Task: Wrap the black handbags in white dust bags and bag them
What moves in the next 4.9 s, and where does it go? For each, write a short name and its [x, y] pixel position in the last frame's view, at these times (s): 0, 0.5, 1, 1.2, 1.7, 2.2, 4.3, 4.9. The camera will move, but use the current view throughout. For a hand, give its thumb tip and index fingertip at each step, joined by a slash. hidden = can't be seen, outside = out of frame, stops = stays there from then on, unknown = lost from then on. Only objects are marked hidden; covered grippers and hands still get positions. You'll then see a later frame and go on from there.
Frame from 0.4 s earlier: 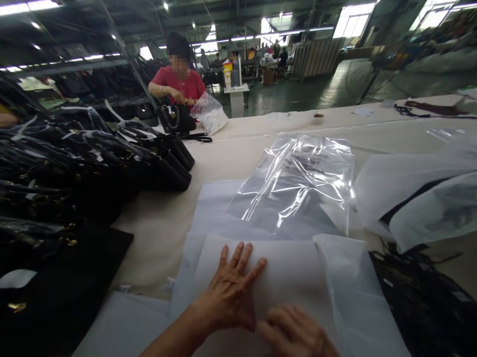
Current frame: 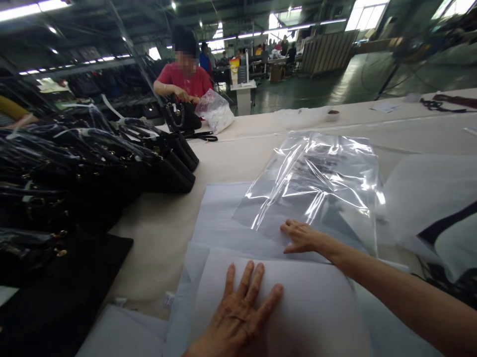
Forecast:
white cardboard sheet: [276, 309] [276, 299] [270, 285] stops
clear plastic bag: [313, 188] [315, 185] [310, 181] [309, 181] [309, 181] [311, 181] [272, 217] [270, 224]
left hand: [260, 343]/[279, 287] [269, 318]/[281, 287] [275, 309]/[273, 271] [262, 230]/[259, 216] [252, 213]/[248, 220] [252, 215]/[257, 220] [218, 247]/[207, 265] [212, 244]/[214, 269]
right hand: [285, 250]/[281, 232] [288, 225]/[287, 230] [267, 225]/[273, 221] [263, 224]/[270, 221] [274, 214]/[276, 223] [288, 208]/[291, 218] [336, 274]/[337, 289] unknown

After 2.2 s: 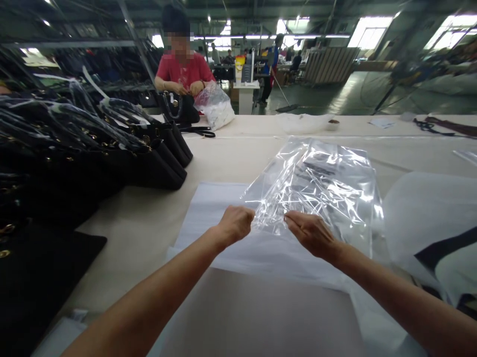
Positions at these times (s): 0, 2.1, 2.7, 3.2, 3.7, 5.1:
white cardboard sheet: [265, 319] [265, 319] [265, 319] [265, 319] [265, 319] outside
clear plastic bag: [309, 188] [269, 226] [267, 234] [275, 240] [273, 240] [273, 281]
left hand: [246, 222]/[250, 228] [203, 256]/[189, 276] [197, 252]/[196, 281] [195, 278]/[191, 287] [192, 272]/[188, 274] [175, 333]/outside
right hand: [286, 218]/[288, 229] [333, 295]/[332, 312] unknown

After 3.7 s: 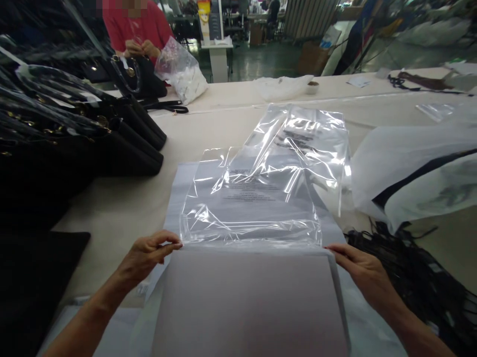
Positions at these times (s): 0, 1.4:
black handbag in white dust bag: [257, 307] [260, 318]
white cardboard sheet: [250, 305] [259, 311]
clear plastic bag: [250, 203] [255, 236]
left hand: [181, 245]/[179, 248] [175, 294]/[169, 319]
right hand: [329, 252]/[325, 253] [331, 294]/[329, 294]

